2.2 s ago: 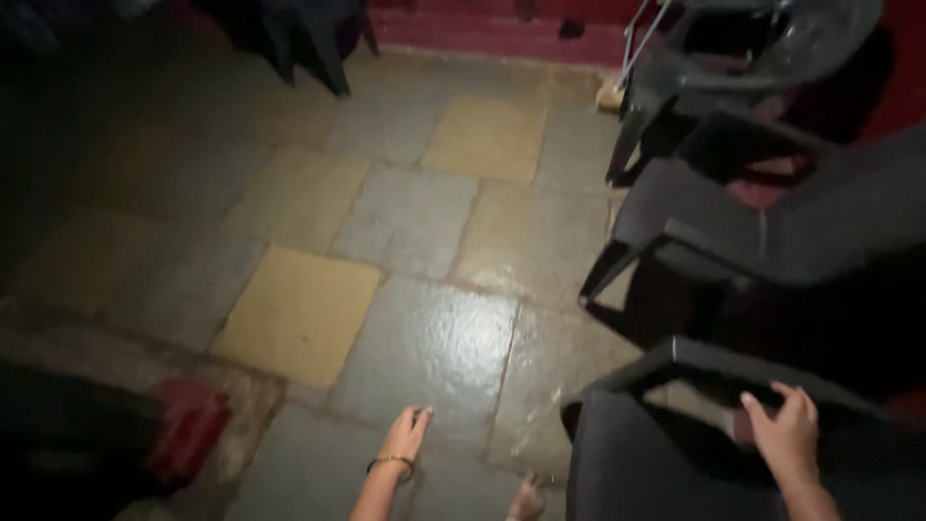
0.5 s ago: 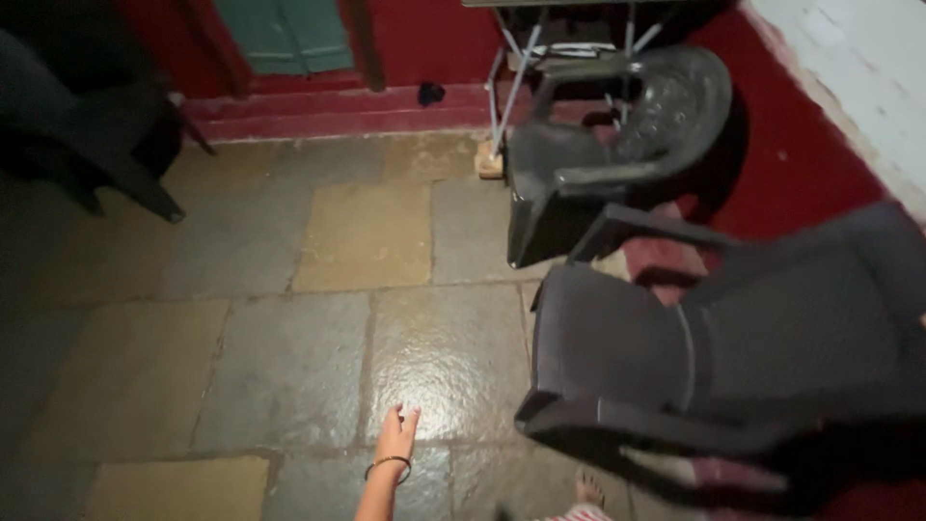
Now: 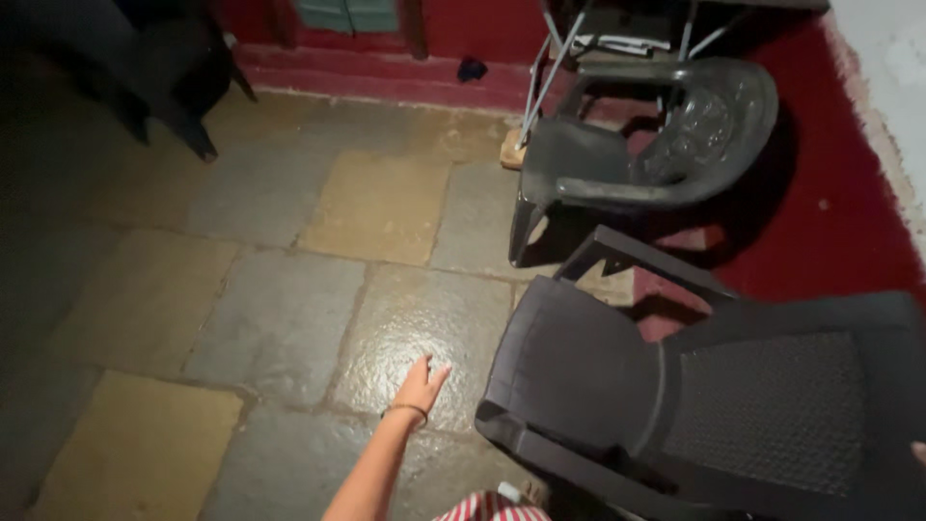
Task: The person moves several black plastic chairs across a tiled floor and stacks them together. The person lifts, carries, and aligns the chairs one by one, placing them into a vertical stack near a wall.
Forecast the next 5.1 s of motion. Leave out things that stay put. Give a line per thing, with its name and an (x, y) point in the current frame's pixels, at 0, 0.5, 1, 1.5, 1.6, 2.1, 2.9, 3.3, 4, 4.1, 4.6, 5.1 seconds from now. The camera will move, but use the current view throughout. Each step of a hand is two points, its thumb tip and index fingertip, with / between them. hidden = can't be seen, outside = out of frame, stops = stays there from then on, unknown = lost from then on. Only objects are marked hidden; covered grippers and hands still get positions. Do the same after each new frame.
black plastic armchair with woven-pattern back: (677, 398) (663, 386) (650, 375) (643, 365) (635, 361) (596, 359) (520, 363) (467, 351) (404, 334) (400, 334) (366, 339) (339, 357)
left hand: (448, 367)/(429, 353) (457, 340)/(437, 327) (467, 333)/(452, 317) (475, 322)/(461, 303) (483, 314)/(469, 292) (528, 271)/(516, 230) (567, 276)/(569, 204) (468, 261)/(462, 192) (394, 216)/(363, 172) (392, 211)/(363, 171) (338, 209)/(309, 175) (220, 230)/(176, 217)

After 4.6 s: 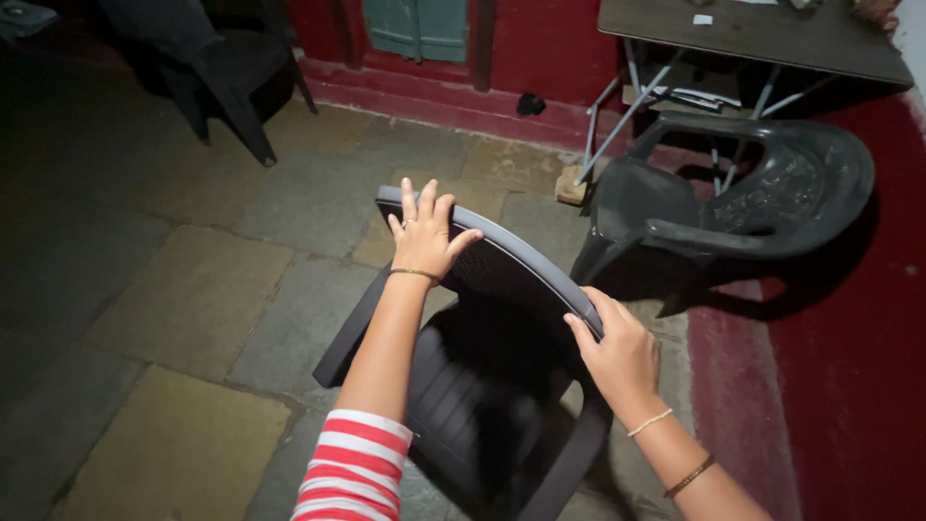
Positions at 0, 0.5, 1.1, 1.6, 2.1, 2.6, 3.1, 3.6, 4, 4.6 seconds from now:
black plastic armchair with woven-pattern back: (485, 369) (442, 389) (403, 361) (388, 314) (385, 274) (366, 249) (370, 237) (370, 224) (363, 210) (343, 203)
left hand: (481, 236)/(450, 201) (367, 250)/(321, 235) (288, 283)/(233, 304) (276, 284)/(241, 324) (295, 290)/(250, 291) (316, 259)/(279, 235) (359, 203)/(316, 170) (348, 174)/(304, 136) (350, 166)/(305, 128) (355, 154)/(332, 112)
right hand: (569, 316)/(584, 292) (474, 270)/(481, 254) (399, 224)/(399, 205) (360, 178)/(358, 163) (344, 131)/(333, 120) (310, 171)/(305, 134) (362, 200)/(352, 181) (391, 188)/(375, 171) (374, 140)/(364, 126) (357, 117)/(329, 88)

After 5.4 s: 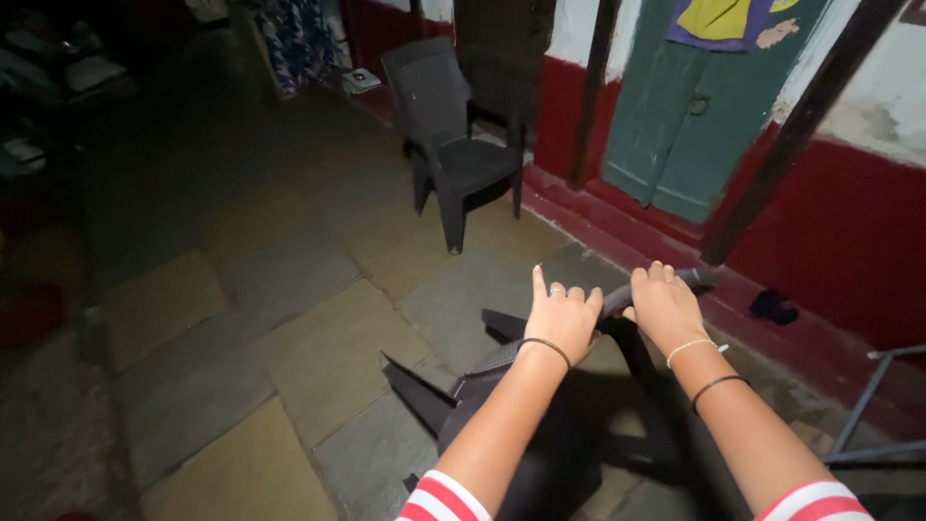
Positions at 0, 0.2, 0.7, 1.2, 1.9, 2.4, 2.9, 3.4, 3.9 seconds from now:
black plastic armchair with woven-pattern back: (557, 412) (573, 406) (613, 396) (606, 359) (594, 357) (545, 318) (501, 266) (497, 239) (505, 245)
left hand: (595, 333)/(593, 291) (617, 316)/(593, 288) (640, 280)/(615, 255) (628, 259)/(590, 217) (614, 260)/(574, 209) (548, 236)/(514, 185) (504, 189)/(473, 166) (511, 169)/(474, 173) (505, 170)/(467, 187)
right hand: (629, 313)/(644, 282) (643, 314)/(668, 285) (670, 310)/(710, 299) (688, 317)/(705, 298) (683, 312)/(699, 288) (621, 303)/(617, 261) (541, 241)/(537, 203) (486, 210)/(478, 196) (467, 201)/(458, 189)

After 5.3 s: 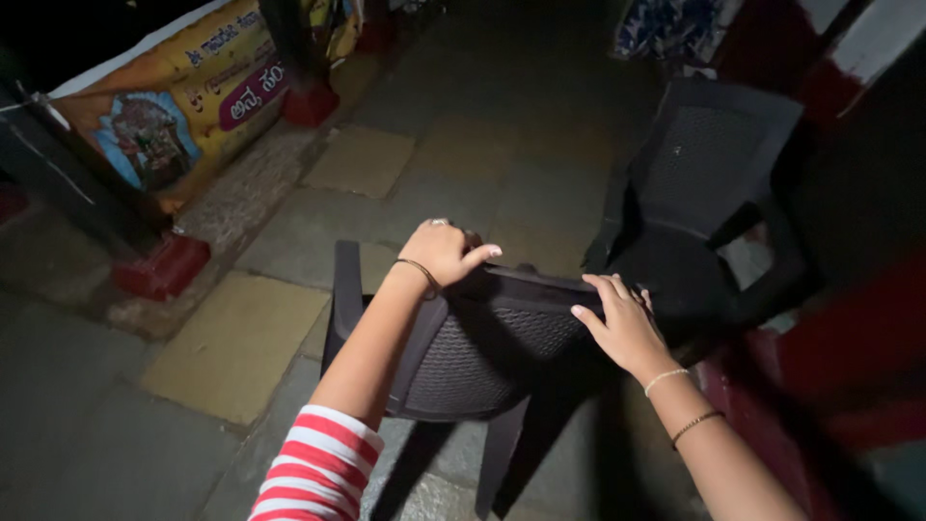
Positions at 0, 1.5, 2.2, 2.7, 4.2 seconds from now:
black plastic armchair with woven-pattern back: (470, 355) (512, 268) (467, 276) (455, 256) (473, 263)
left hand: (498, 253)/(476, 254) (473, 143)/(453, 115) (471, 141)/(433, 106) (449, 136)/(408, 104) (442, 133)/(391, 104)
right hand: (577, 307)/(588, 278) (512, 379)/(495, 353) (525, 382)/(510, 369) (528, 376)/(515, 368) (524, 360)/(512, 349)

